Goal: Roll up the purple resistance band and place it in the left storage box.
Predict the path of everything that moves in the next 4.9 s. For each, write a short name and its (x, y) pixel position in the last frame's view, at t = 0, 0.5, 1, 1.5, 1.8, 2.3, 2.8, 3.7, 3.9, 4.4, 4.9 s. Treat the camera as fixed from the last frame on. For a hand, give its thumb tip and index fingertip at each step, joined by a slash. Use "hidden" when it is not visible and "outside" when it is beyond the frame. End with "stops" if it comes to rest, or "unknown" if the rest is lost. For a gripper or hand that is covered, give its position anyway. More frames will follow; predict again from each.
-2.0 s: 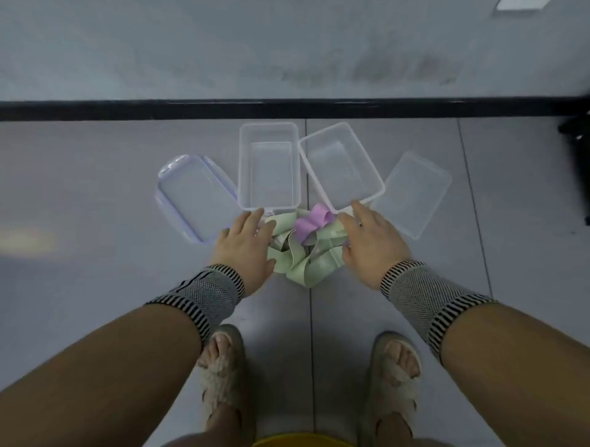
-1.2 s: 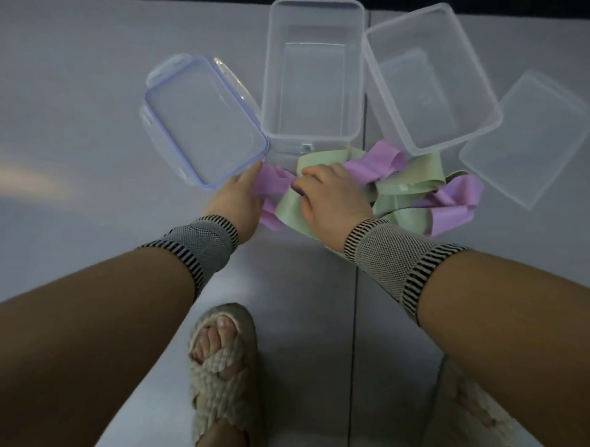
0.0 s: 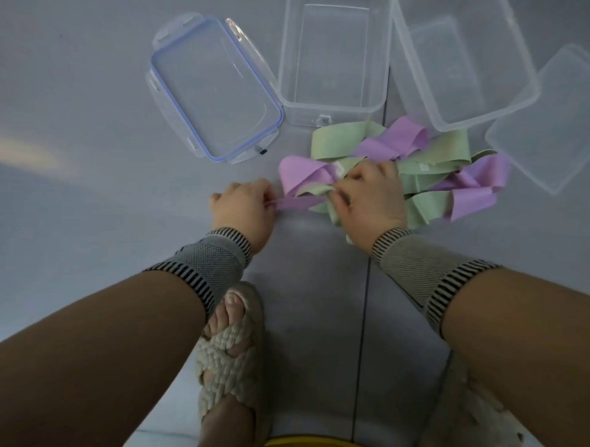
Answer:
purple resistance band: (300, 180) (315, 197) (310, 179) (342, 208) (342, 205) (302, 182) (325, 198) (298, 220) (305, 216) (336, 162) outside
green resistance band: (328, 192) (333, 194) (331, 195) (374, 194) (374, 201) (385, 197) (359, 181) (367, 188) (351, 188) (372, 216) (372, 216)
left hand: (270, 196)/(271, 194) (292, 205)/(292, 180) (321, 220)/(290, 198) (329, 194)/(314, 192) (342, 191)/(326, 189) (262, 175)/(257, 181) (329, 203)/(317, 187) (291, 202)/(289, 180) (321, 217)/(311, 183) (331, 142)/(337, 126) outside
right hand: (331, 192)/(338, 193) (351, 204)/(343, 166) (326, 234)/(330, 211) (382, 170)/(385, 179) (380, 171)/(383, 175) (427, 164)/(423, 170) (350, 203)/(357, 203) (380, 210)/(382, 170) (344, 203)/(358, 176) (347, 170)/(361, 144) (523, 18)/(579, 18)

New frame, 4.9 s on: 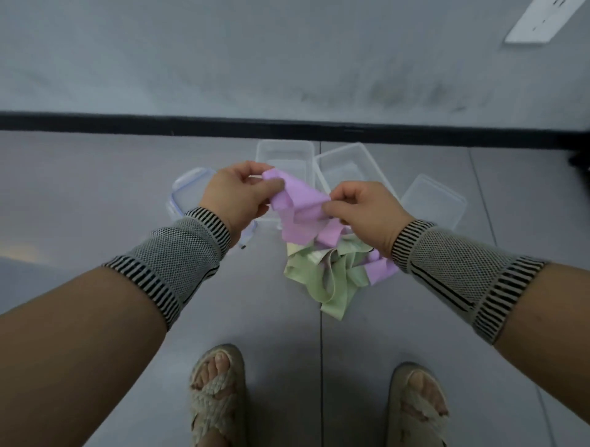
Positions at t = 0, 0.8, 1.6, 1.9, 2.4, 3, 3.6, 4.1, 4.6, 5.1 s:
purple resistance band: (299, 207) (350, 394) (387, 361) (387, 321) (391, 302) (391, 320) (412, 294) (427, 276) (441, 292) (424, 313)
left hand: (281, 182)/(278, 174) (373, 236)/(369, 205) (344, 261)/(388, 224) (360, 238)/(362, 187) (379, 238)/(373, 201) (391, 229)/(390, 170) (388, 235)/(441, 191) (392, 236)/(446, 183) (388, 238)/(444, 187) (398, 240)/(438, 194)
right hand: (322, 208)/(328, 213) (464, 311)/(459, 240) (384, 286)/(388, 280) (404, 264)/(411, 265) (419, 243)/(419, 234) (421, 240)/(403, 214) (437, 231)/(443, 200) (443, 226)/(468, 171) (449, 222)/(497, 199) (442, 233)/(463, 191)

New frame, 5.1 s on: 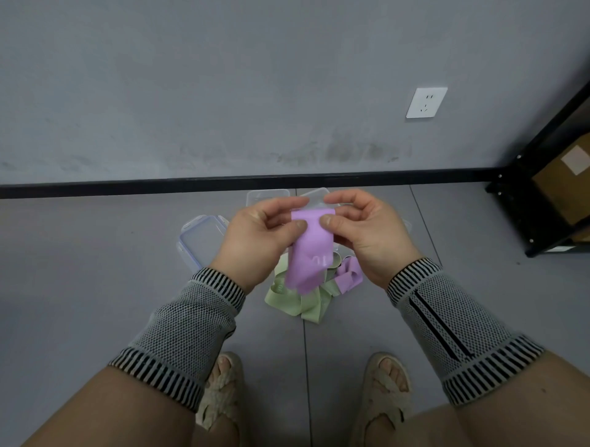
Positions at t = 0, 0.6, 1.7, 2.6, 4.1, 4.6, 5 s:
purple resistance band: (311, 249) (300, 206) (308, 196) (328, 239) (307, 237) (331, 253) (308, 231)
left hand: (302, 224)/(309, 203) (280, 204)/(287, 186) (282, 205)/(294, 178) (301, 235)/(320, 241) (306, 215)/(308, 206) (322, 216)/(328, 206) (299, 209)/(313, 210)
right hand: (320, 220)/(323, 202) (298, 226)/(322, 225) (343, 201)/(344, 199) (335, 206)/(329, 204) (323, 212)/(327, 219) (323, 209)/(316, 209) (322, 210)/(324, 198)

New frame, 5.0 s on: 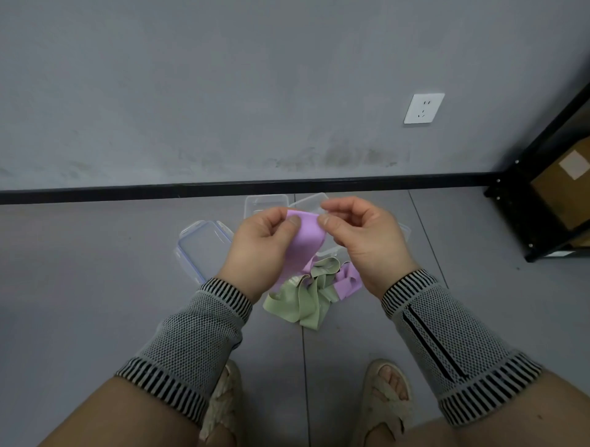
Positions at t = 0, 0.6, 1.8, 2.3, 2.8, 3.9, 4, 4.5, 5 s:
purple resistance band: (304, 240) (298, 256) (308, 255) (313, 260) (298, 273) (302, 270) (303, 264) (307, 270) (312, 261)
left hand: (295, 218)/(310, 219) (296, 215)/(303, 218) (306, 223)/(313, 224) (305, 227)/(314, 232) (295, 227)/(309, 227) (303, 225)/(309, 228) (302, 225)/(307, 227) (304, 233)/(314, 228) (311, 233)/(316, 226)
right hand: (319, 218)/(321, 207) (309, 224)/(310, 222) (315, 223)/(315, 220) (317, 223)/(314, 218) (314, 229)/(299, 226) (314, 220)/(314, 228) (314, 222)/(314, 228) (313, 234)/(316, 228) (316, 231)/(318, 225)

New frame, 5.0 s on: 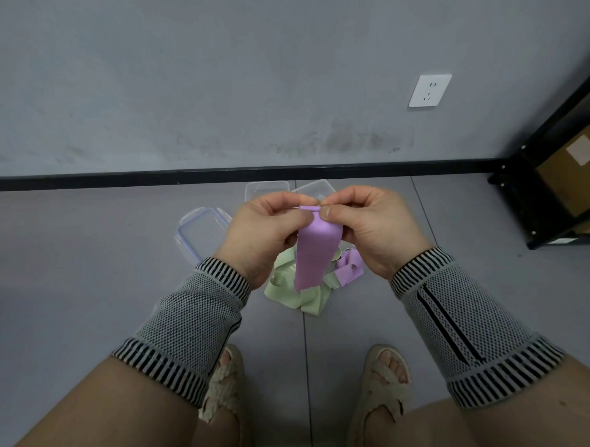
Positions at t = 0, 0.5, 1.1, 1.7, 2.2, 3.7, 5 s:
purple resistance band: (315, 245) (308, 254) (313, 249) (300, 245) (315, 247) (314, 238) (284, 237)
left hand: (314, 216)/(320, 209) (306, 214)/(307, 207) (307, 217)/(311, 206) (300, 211)/(301, 205) (307, 210)/(308, 204) (303, 226)/(308, 212) (298, 212)/(300, 217)
right hand: (319, 214)/(322, 208) (320, 207)/(316, 204) (316, 217)/(318, 209) (317, 223)/(315, 198) (320, 211)/(319, 205) (322, 226)/(324, 225) (305, 235)/(293, 198)

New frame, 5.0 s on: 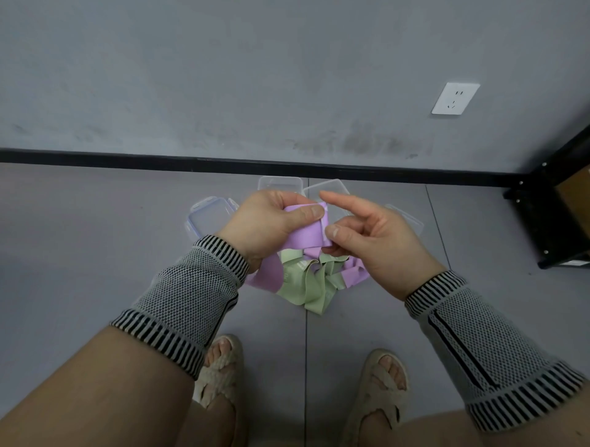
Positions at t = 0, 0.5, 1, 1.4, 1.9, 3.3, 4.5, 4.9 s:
purple resistance band: (304, 232) (309, 233) (305, 243) (297, 240) (301, 244) (312, 232) (305, 236) (319, 230)
left hand: (320, 209)/(322, 213) (316, 215)/(312, 223) (332, 216)/(322, 218) (320, 216)/(322, 216) (324, 224)/(327, 213) (330, 217)/(331, 223) (334, 217)/(334, 226) (315, 223)/(304, 226)
right hand: (326, 231)/(318, 194) (333, 230)/(331, 202) (317, 234)/(317, 208) (316, 261)/(313, 198) (318, 263)/(314, 212) (323, 250)/(322, 194) (328, 239)/(322, 196) (340, 239)/(335, 198)

